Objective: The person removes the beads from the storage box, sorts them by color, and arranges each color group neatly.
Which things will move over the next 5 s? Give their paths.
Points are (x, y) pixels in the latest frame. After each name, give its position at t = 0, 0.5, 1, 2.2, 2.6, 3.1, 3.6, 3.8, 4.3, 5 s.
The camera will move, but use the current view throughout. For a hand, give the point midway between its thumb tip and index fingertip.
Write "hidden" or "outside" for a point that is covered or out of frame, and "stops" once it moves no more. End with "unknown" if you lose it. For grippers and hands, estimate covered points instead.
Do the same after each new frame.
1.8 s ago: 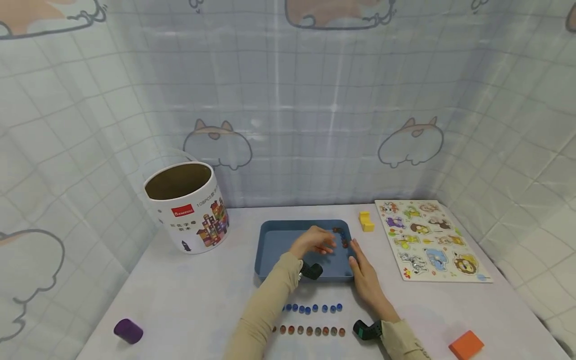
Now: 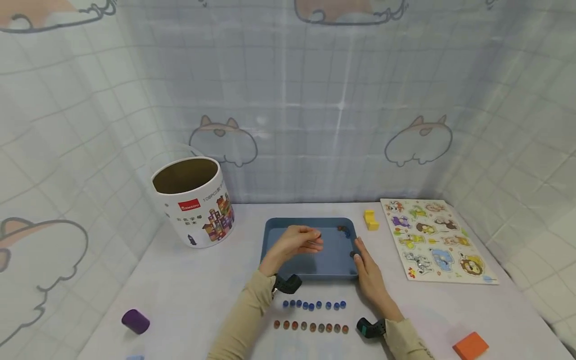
red glass bead: (321, 243) (266, 309) (269, 322) hidden hidden (268, 321) stops
red glass bead: (352, 254) hidden hidden hidden (340, 253) (291, 256) (260, 310) (259, 319) stops
left hand: (312, 237) (262, 308) (265, 322) (347, 268) (334, 253) (283, 257) (252, 313) (252, 323) (267, 277) (334, 231)

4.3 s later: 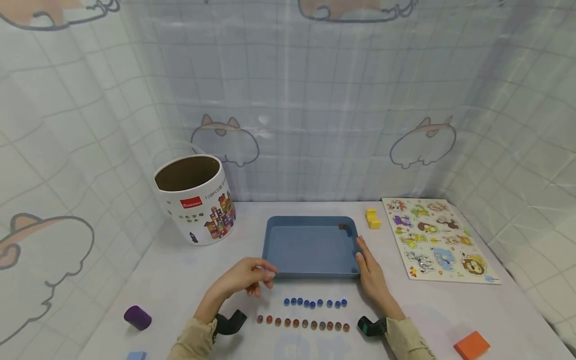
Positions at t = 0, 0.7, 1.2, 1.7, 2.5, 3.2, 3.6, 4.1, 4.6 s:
blue glass bead: hidden hidden hidden (338, 229) (278, 284) (280, 302) stops
left hand: (268, 276) (336, 230) (343, 236) (330, 231) (271, 284) (272, 300) (294, 258) (335, 232) (344, 235)

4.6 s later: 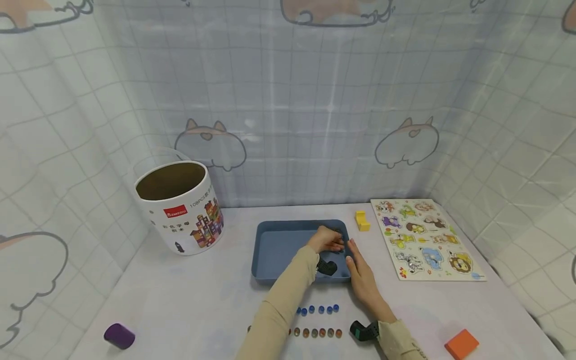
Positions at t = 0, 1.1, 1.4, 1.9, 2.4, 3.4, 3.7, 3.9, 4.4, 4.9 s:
blue glass bead: hidden (313, 232) (289, 237) (258, 279) (260, 310) hidden hidden hidden hidden hidden
red glass bead: hidden hidden (340, 239) (340, 239) (340, 239) (340, 239) (340, 239) (337, 238) (331, 238) (324, 237)
left hand: (334, 238) (305, 232) (280, 238) (251, 281) (253, 311) (322, 234) (329, 237) (333, 238) (335, 246) (319, 235)

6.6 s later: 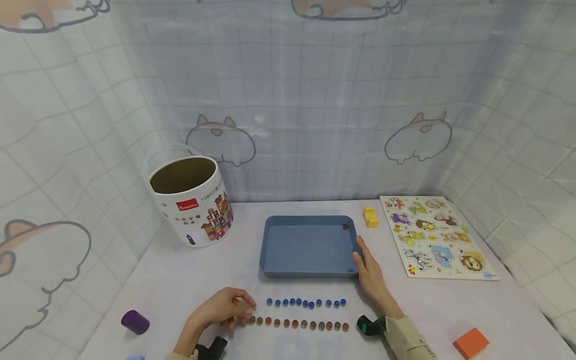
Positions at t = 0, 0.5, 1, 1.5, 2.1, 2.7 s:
left hand: (248, 310) (301, 236) (337, 226) (343, 235) (332, 226) unknown

